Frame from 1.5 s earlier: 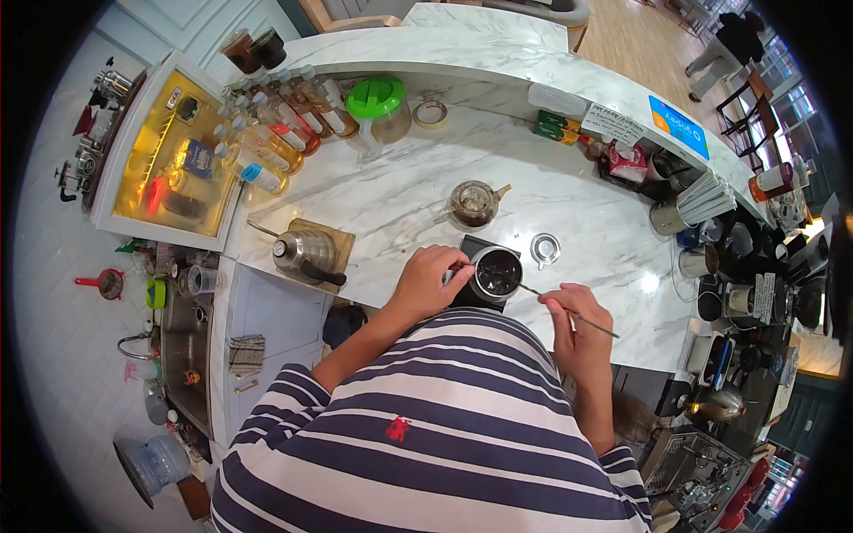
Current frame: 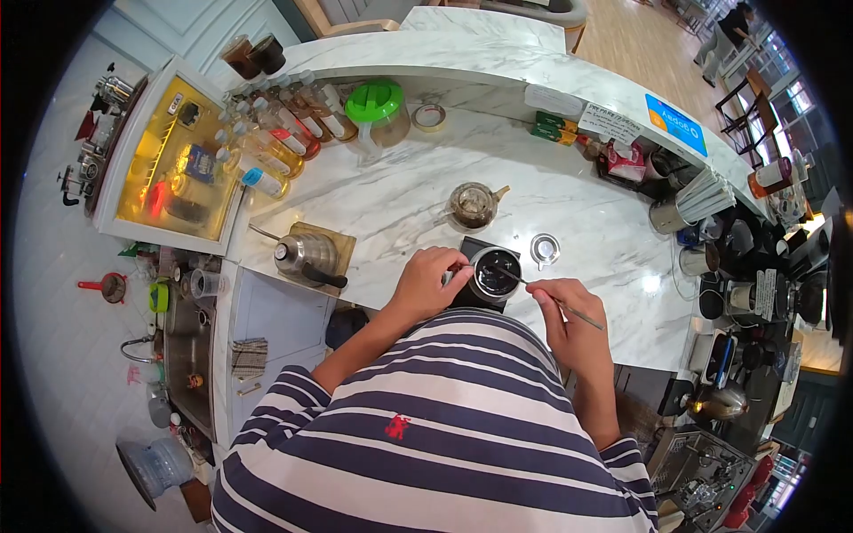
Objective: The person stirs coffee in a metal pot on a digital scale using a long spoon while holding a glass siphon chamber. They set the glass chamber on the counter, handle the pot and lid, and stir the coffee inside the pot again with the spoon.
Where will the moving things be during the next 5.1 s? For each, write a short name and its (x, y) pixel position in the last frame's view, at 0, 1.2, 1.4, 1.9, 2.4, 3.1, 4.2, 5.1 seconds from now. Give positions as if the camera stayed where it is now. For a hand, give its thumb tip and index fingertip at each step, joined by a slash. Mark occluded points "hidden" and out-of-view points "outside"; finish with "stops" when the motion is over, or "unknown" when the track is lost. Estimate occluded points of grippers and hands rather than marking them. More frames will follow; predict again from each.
long twisted metal bar spoon: (546, 296) (553, 295) (557, 299) (559, 294) (548, 299) (573, 301) (593, 290) (556, 388)
round glass pot with coffee grounds: (473, 205) (473, 205) (473, 205) (473, 205) (473, 205) (473, 205) (460, 202) (460, 265)
left hand: (469, 272)/(463, 269) (469, 272)/(463, 269) (468, 273)/(462, 269) (470, 275)/(465, 267) (470, 278)/(465, 266) (464, 273)/(462, 265) (441, 201)/(443, 211) (414, 296)/(418, 305)
right hand: (540, 293)/(535, 289) (544, 294)/(542, 290) (547, 297)/(545, 291) (552, 293)/(548, 289) (543, 294)/(537, 292) (574, 297)/(567, 302) (618, 293)/(599, 286) (569, 433)/(565, 388)

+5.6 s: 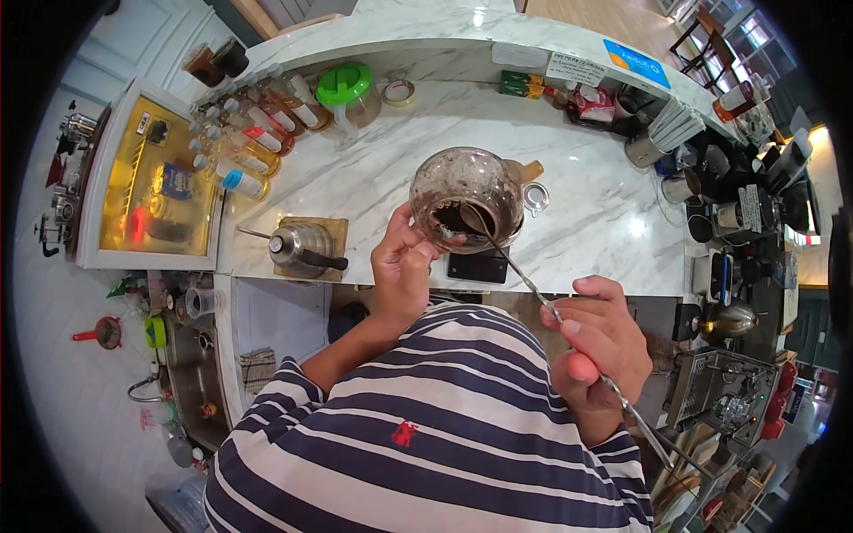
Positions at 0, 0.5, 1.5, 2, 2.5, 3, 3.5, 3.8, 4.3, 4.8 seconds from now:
long twisted metal bar spoon: (560, 321) (484, 309) (448, 285) (498, 283) (527, 244) (541, 244) (571, 279) (567, 275) (563, 265) (560, 262)
round glass pot with coffee grounds: (467, 200) (445, 196) (432, 173) (454, 173) (462, 173) (453, 163) (451, 159) (446, 157) stops
left hand: (426, 241)/(430, 256) (406, 237)/(408, 252) (397, 216)/(383, 219) (419, 212)/(405, 218) (423, 209)/(412, 210) (418, 196)/(407, 202) (415, 187)/(410, 198) stops
right hand: (552, 376)/(566, 324) (462, 364)/(485, 312) (430, 316)/(447, 281) (514, 304)/(501, 279) (570, 256)/(538, 244) (598, 273)/(570, 256) (611, 303)/(590, 292) (603, 292)/(583, 284) (594, 278)/(574, 272) (590, 272)/(571, 266)

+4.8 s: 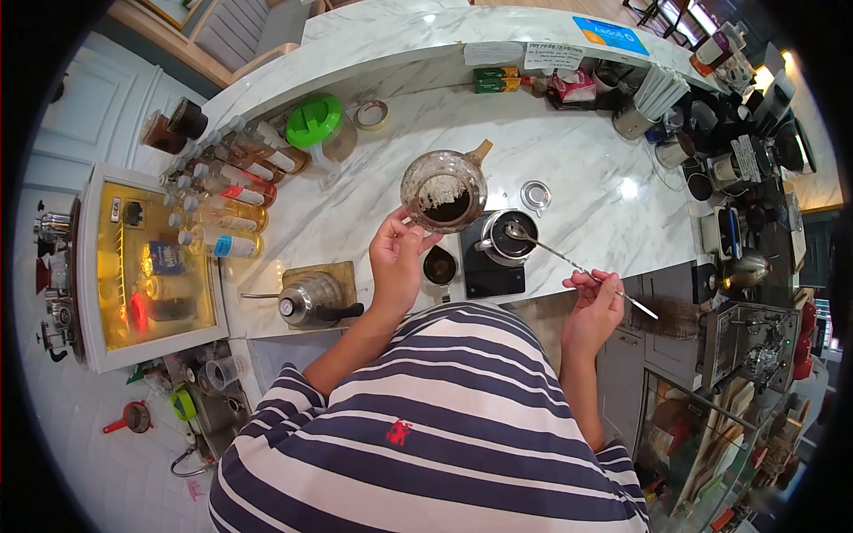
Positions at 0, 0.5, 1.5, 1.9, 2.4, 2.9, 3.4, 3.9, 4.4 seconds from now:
long twisted metal bar spoon: (582, 270) (581, 271) (584, 272) (564, 282) (569, 273) stops
right hand: (615, 276)/(594, 273) (614, 274)/(594, 271) (612, 277)/(593, 275) (566, 283)/(556, 278) (570, 272)/(563, 270) (570, 267)/(566, 264) (567, 272)/(562, 269) (563, 271)/(558, 268) (568, 266)/(560, 262)

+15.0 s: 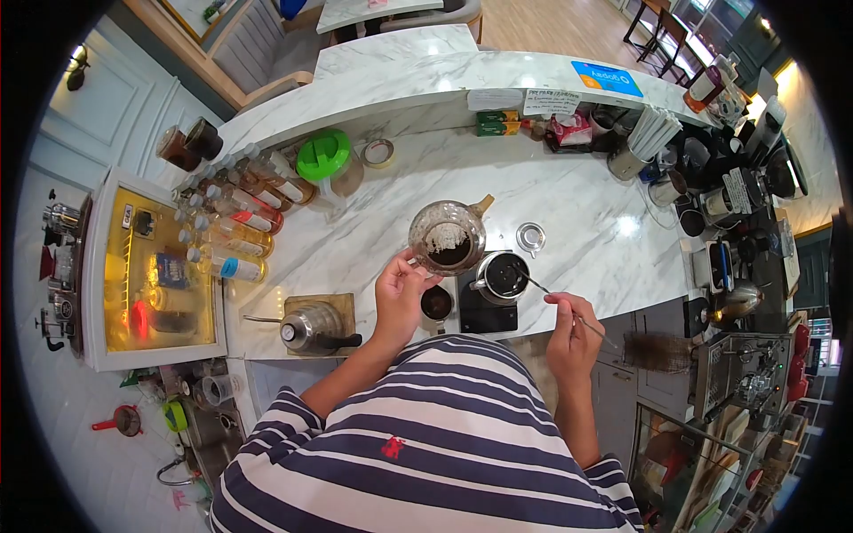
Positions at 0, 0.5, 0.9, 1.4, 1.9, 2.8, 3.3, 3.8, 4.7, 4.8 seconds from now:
long twisted metal bar spoon: (565, 305) (563, 309) (564, 307) (559, 308) (561, 307) (564, 310) (558, 308) (576, 317) (580, 369) (565, 368)
round glass pot with coffee grounds: (448, 237) (450, 240) (448, 239) (448, 239) (447, 239) (447, 240) (448, 240) (449, 240) (467, 254) (471, 261)
left hand: (421, 266)/(416, 279) (422, 267)/(417, 281) (419, 268)/(416, 280) (419, 268)/(417, 280) (419, 268)/(416, 281) (420, 267)/(415, 281) (420, 267)/(416, 281) (420, 270)/(417, 282) (432, 283)/(425, 294) (434, 289)/(425, 298)
right hand: (567, 300)/(556, 299) (565, 304)/(554, 300) (567, 303)/(557, 301) (557, 306)/(548, 306) (566, 303)/(555, 302) (564, 305)/(555, 303) (565, 306)/(554, 304) (583, 319)/(571, 316) (611, 406)/(596, 374) (587, 396)/(575, 366)

